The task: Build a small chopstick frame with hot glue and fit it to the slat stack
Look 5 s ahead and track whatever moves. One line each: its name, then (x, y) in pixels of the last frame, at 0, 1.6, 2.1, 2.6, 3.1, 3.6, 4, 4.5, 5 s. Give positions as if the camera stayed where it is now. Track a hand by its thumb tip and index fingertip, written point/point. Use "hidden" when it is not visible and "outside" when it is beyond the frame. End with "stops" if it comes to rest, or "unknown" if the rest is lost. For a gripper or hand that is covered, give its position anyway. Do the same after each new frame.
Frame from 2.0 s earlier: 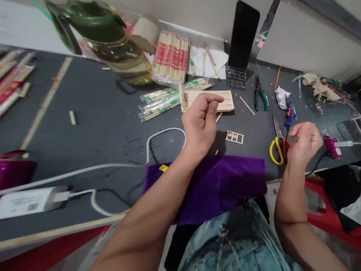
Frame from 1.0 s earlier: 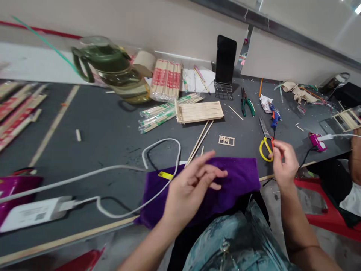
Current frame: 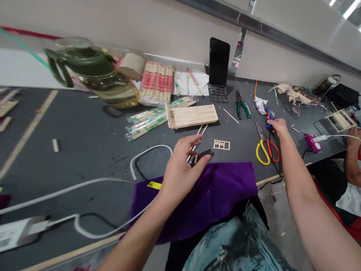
blue hot glue gun: (270, 117) (271, 120) (265, 124) (275, 122) (289, 120) (291, 127) (282, 131) (254, 140) (246, 141)
crumpled white paper: (261, 105) (248, 107) (252, 107) (251, 109) (247, 113) (252, 117) stops
left hand: (208, 153)/(203, 137) (243, 104)/(246, 107) (256, 111)/(250, 112) (259, 117)/(252, 118) (246, 119)/(243, 116) (251, 120)/(248, 118) (238, 114)/(242, 109) (223, 154)/(223, 136) (225, 150)/(224, 140)
right hand: (268, 120)/(271, 123) (268, 131)/(267, 126) (252, 133)/(253, 131) unknown

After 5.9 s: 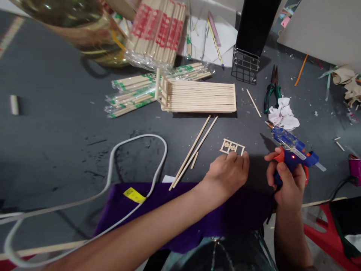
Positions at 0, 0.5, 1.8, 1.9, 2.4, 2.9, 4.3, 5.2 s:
blue hot glue gun: (291, 147) (283, 145) (269, 148) (273, 146) (275, 144) (274, 143) (263, 146) (261, 147)
left hand: (236, 164)/(244, 156) (231, 166)/(237, 161) (228, 163)/(231, 143) (228, 163)/(229, 155) (233, 170)/(232, 164) (232, 169)/(232, 162) (230, 159)/(228, 134) (229, 155)/(227, 128)
right hand: (279, 161)/(276, 152) (273, 160)/(269, 150) (256, 164)/(256, 153) (260, 162)/(258, 152) (264, 158)/(260, 151) (262, 158)/(260, 151) (251, 162)/(251, 154) (251, 162)/(250, 154)

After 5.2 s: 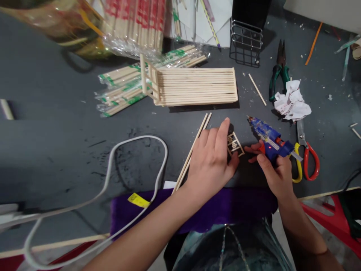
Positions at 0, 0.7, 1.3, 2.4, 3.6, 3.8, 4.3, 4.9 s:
blue hot glue gun: (269, 139) (272, 139) (265, 141) (265, 143) (264, 134) (262, 133) stops
left hand: (234, 149)/(230, 120) (232, 148)/(231, 118) (233, 148)/(230, 119) (234, 147)/(231, 119) (230, 149)/(230, 119) (229, 147)/(227, 117) (227, 144)/(228, 115) (232, 148)/(231, 116)
right hand: (257, 156)/(257, 148) (259, 158)/(258, 151) (252, 162)/(251, 153) (252, 160)/(251, 152) (252, 155)/(250, 147) (250, 153)/(247, 146) stops

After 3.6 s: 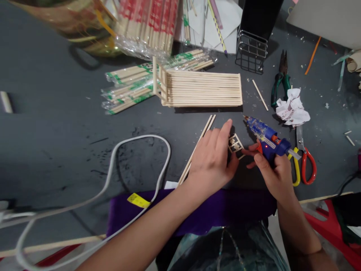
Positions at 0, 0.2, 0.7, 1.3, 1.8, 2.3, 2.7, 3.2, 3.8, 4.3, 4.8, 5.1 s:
blue hot glue gun: (266, 138) (264, 137) (264, 137) (263, 138) (267, 137) (267, 135) (265, 135) (266, 135) (269, 140) (260, 142) stops
right hand: (254, 157)/(252, 149) (252, 155)/(249, 148) (251, 155)/(248, 149) (250, 156)/(248, 149) (254, 155)/(252, 147) (254, 152)/(251, 145) (254, 153)/(249, 145) (254, 152)/(251, 144) (257, 156)/(252, 149) (249, 161)/(244, 152) stops

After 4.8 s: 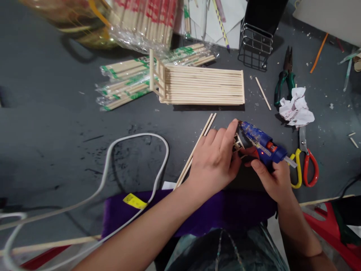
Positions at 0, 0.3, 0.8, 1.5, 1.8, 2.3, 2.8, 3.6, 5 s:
blue hot glue gun: (262, 144) (263, 144) (268, 139) (276, 142) (276, 162) (274, 166) (275, 166) (275, 166) (274, 158)
right hand: (250, 163)/(246, 151) (251, 162)/(247, 152) (254, 158)/(249, 149) (263, 159)/(260, 152) (267, 177)/(263, 172) (266, 181)/(264, 181) (266, 181)/(266, 182) (266, 182)/(267, 185) (264, 174)/(265, 175)

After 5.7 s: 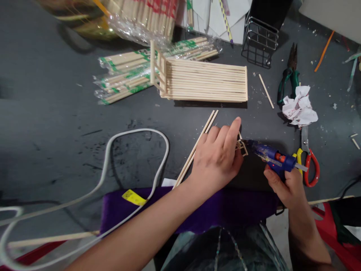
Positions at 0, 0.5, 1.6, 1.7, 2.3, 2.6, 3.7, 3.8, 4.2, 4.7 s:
blue hot glue gun: (272, 157) (273, 157) (278, 160) (276, 158) (266, 160) stops
right hand: (263, 172)/(265, 176) (263, 172)/(264, 174) (267, 173)/(267, 175) (265, 173)/(267, 176) (258, 174)/(258, 169) stops

